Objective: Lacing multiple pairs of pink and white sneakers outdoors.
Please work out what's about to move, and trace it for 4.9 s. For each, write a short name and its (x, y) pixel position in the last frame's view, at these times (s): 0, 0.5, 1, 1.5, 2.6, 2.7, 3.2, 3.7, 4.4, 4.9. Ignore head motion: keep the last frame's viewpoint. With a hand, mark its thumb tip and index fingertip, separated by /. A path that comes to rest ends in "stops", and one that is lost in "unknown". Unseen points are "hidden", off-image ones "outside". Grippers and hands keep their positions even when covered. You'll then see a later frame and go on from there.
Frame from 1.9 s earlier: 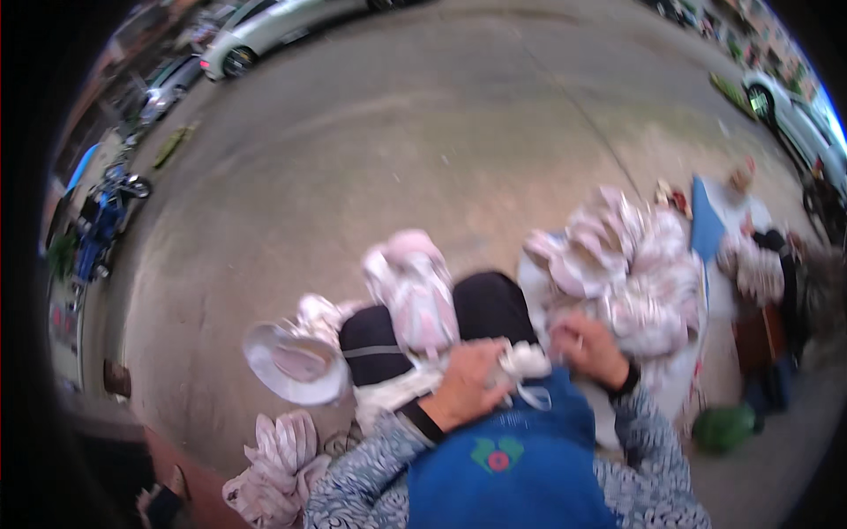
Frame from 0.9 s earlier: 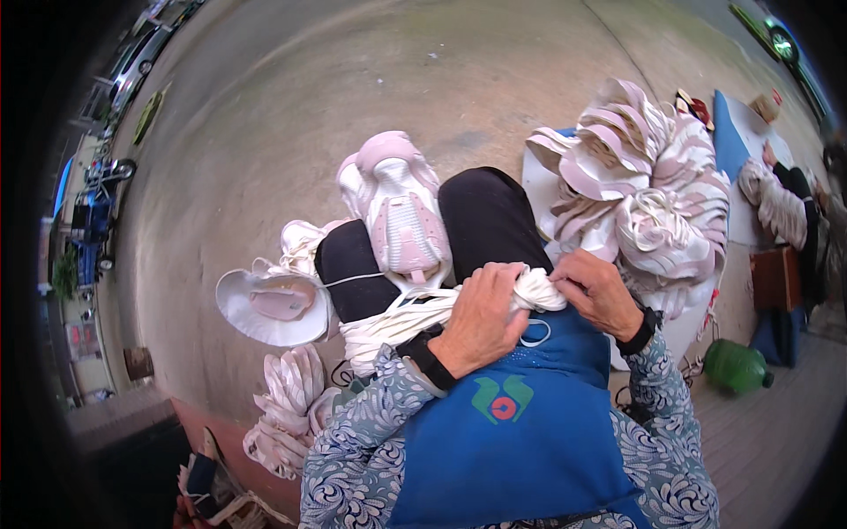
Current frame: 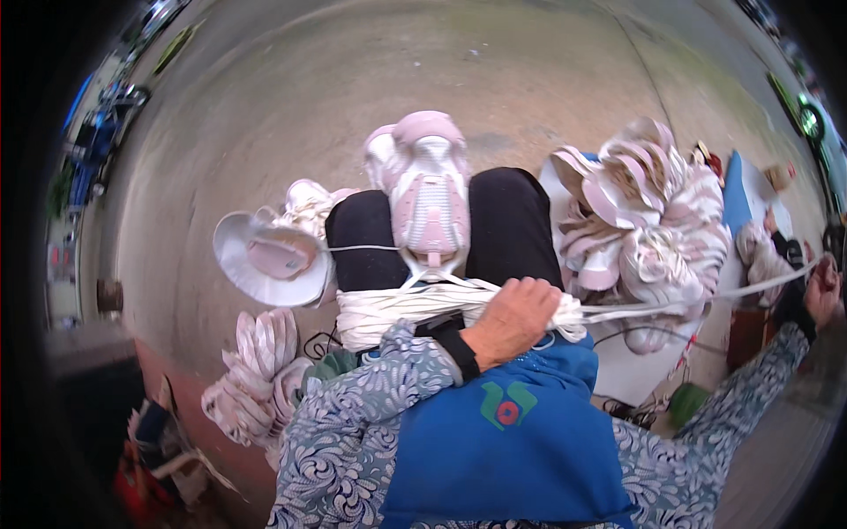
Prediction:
white shoelace: (701, 300) (444, 263) (436, 234) (492, 210) (461, 241) (454, 229) (371, 266) (354, 257) (442, 255) (470, 248)
left hand: (539, 329)/(558, 294) (416, 220)/(498, 203) (352, 229)/(412, 260) (344, 237)/(369, 266) (436, 222)/(448, 245) (413, 216)/(427, 233) (349, 241)/(359, 249) (284, 231)/(298, 231) (388, 190)/(400, 188) (410, 200)/(407, 193)
right hand: (818, 249)/(816, 242) (494, 319)/(471, 323) (487, 271)/(479, 230) (657, 188)/(655, 195) (481, 222)/(469, 193) (496, 231)/(487, 211) (502, 251)/(497, 248) (408, 273)/(408, 266) (496, 188)/(489, 180) (470, 187)/(471, 185)

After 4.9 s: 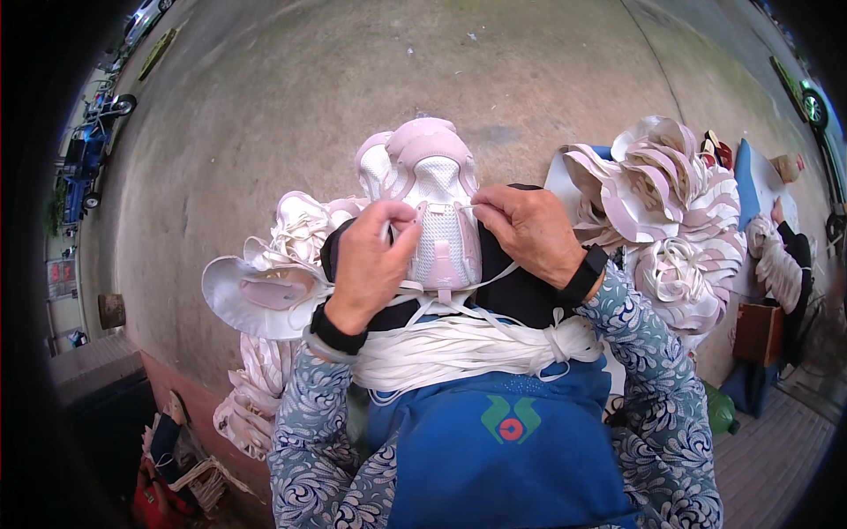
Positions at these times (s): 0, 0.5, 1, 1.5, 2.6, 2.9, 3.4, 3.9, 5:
left hand: (413, 228)/(408, 219) (435, 213)/(430, 205) (436, 211)/(429, 203) (431, 209)/(429, 200) (434, 202)/(428, 196) (432, 203)/(427, 196) (428, 211)/(419, 200) stops
right hand: (480, 212)/(481, 207) (464, 213)/(464, 204) (461, 210)/(464, 202) (461, 208)/(464, 200) (454, 206)/(455, 199) (450, 202)/(450, 198) (450, 205)/(450, 198) (450, 210)/(446, 195) (452, 213)/(452, 205)

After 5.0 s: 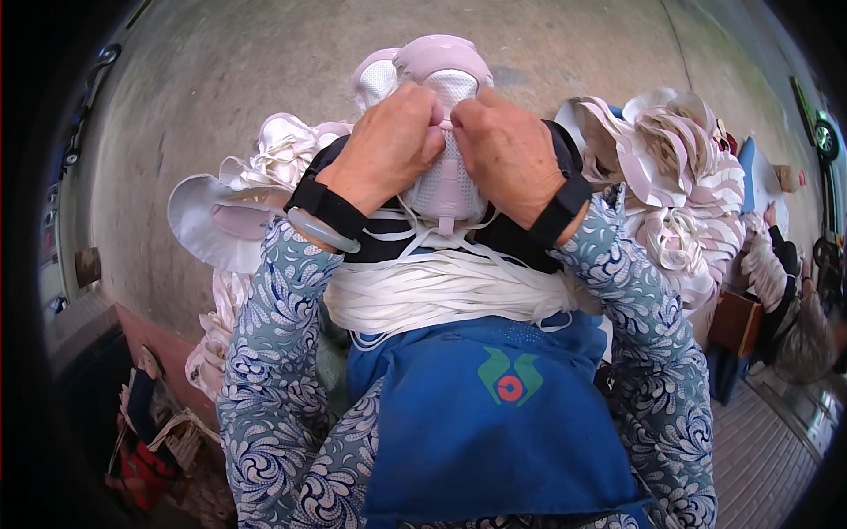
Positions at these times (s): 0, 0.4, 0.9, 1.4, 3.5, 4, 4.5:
white shoelace: (482, 225) (486, 224) (398, 211) (380, 163) hidden (168, 215) (424, 176)
left hand: (434, 133)/(429, 119) (433, 126)/(427, 124) (395, 136)/(399, 136) (331, 155)/(350, 126) unknown
right hand: (465, 137)/(465, 128) (468, 136)/(471, 123) (418, 152)/(415, 141) (416, 184)/(398, 205) (477, 179)/(470, 160) (463, 145)/(462, 134) (444, 206)/(430, 165)

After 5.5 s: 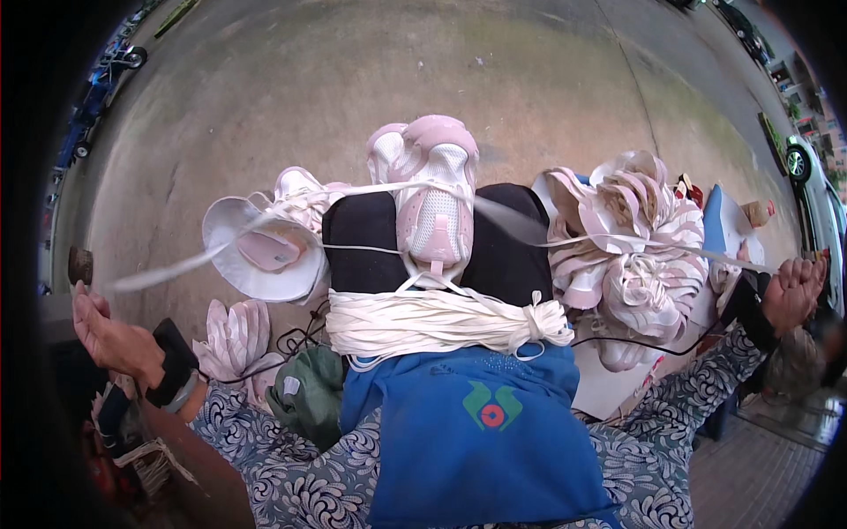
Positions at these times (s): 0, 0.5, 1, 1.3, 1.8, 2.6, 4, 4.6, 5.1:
white shoelace: (434, 188) (437, 186) (440, 189) (441, 186) (437, 187) (440, 188) (443, 191) (444, 178) (451, 175)
left hand: (88, 288)/(90, 273) (377, 184)/(382, 173) (415, 186)/(405, 190) (411, 169)/(408, 166) (407, 205)/(401, 206) (412, 179)/(408, 176) (415, 196)/(418, 179) (415, 182)/(417, 167) (430, 187)/(431, 174)
right hand: (808, 253)/(812, 236) (487, 199)/(484, 189) (472, 198)/(476, 192) (488, 178)/(479, 168) (480, 205)/(476, 201) (475, 191)/(475, 192) (457, 226)/(476, 211) (470, 193)/(480, 193) (466, 176)/(473, 181)

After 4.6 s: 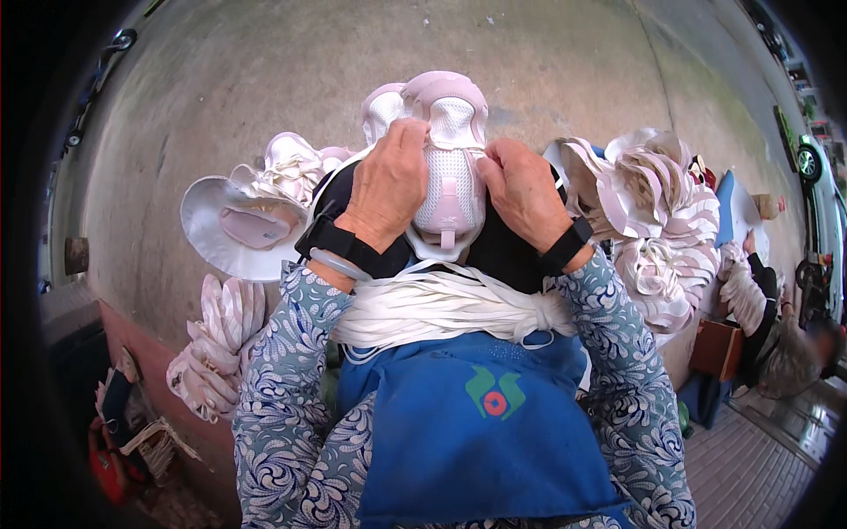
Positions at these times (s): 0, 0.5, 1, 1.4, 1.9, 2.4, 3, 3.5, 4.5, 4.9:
white shoelace: (453, 147) (460, 144) (465, 148) (469, 147) (470, 156) (460, 160) (435, 159) (433, 159) (439, 149) (440, 141)
left hand: (418, 151)/(422, 134) (436, 157)/(438, 142) (457, 156)/(451, 148) (460, 155)/(452, 148) (460, 164)/(454, 153) (443, 168)/(441, 156) (437, 178)/(435, 146) (427, 162)/(427, 145) (420, 150)/(426, 141) (422, 149)/(425, 142)
right hand: (481, 165)/(491, 164) (477, 144)/(484, 150) (472, 166)/(489, 165) (474, 174)/(482, 161) (486, 182)/(484, 170) (475, 186)/(476, 169) (434, 184)/(440, 178) (436, 168)/(442, 161) (449, 160)/(463, 159) (450, 147)/(463, 144)

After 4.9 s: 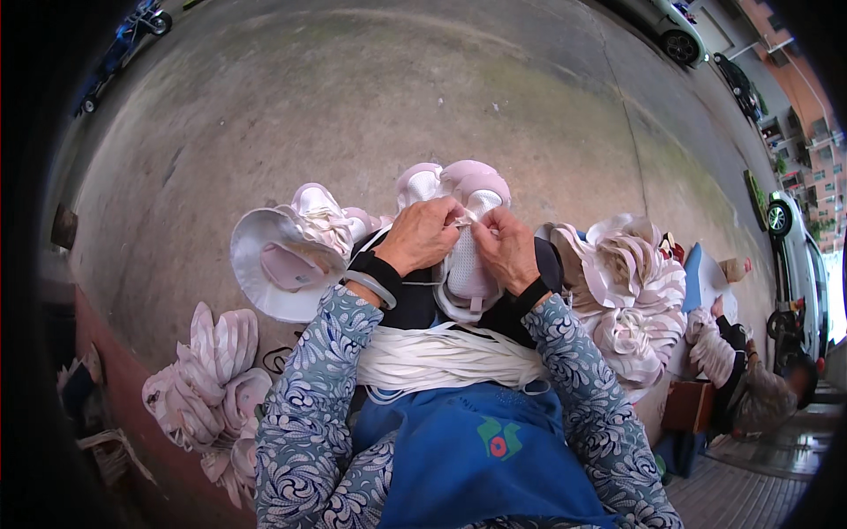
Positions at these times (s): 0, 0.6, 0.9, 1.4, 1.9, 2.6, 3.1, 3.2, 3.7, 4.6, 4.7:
white shoelace: (467, 221) (461, 225) (460, 222) (441, 213) (559, 281) (503, 301) (485, 276) (486, 274) (493, 271) (468, 252) (467, 252)
left hand: (454, 225)/(454, 220) (454, 226)/(453, 221) (454, 230)/(453, 218) (452, 289)/(450, 243) (484, 263)/(486, 285) (533, 386)/(532, 394) (460, 231)/(454, 222) (461, 227)/(455, 218) (449, 217)/(442, 225) (486, 268)/(479, 275) (486, 267)/(481, 276)
right hand: (475, 226)/(484, 226) (454, 237)/(468, 238) (455, 239)/(466, 241) (512, 218)/(509, 220) (667, 339)/(657, 361) (497, 286)/(490, 304) (476, 291)/(468, 303) (477, 290)/(467, 301) (508, 291)/(498, 306) (496, 232)/(500, 231) (495, 232)/(498, 232)

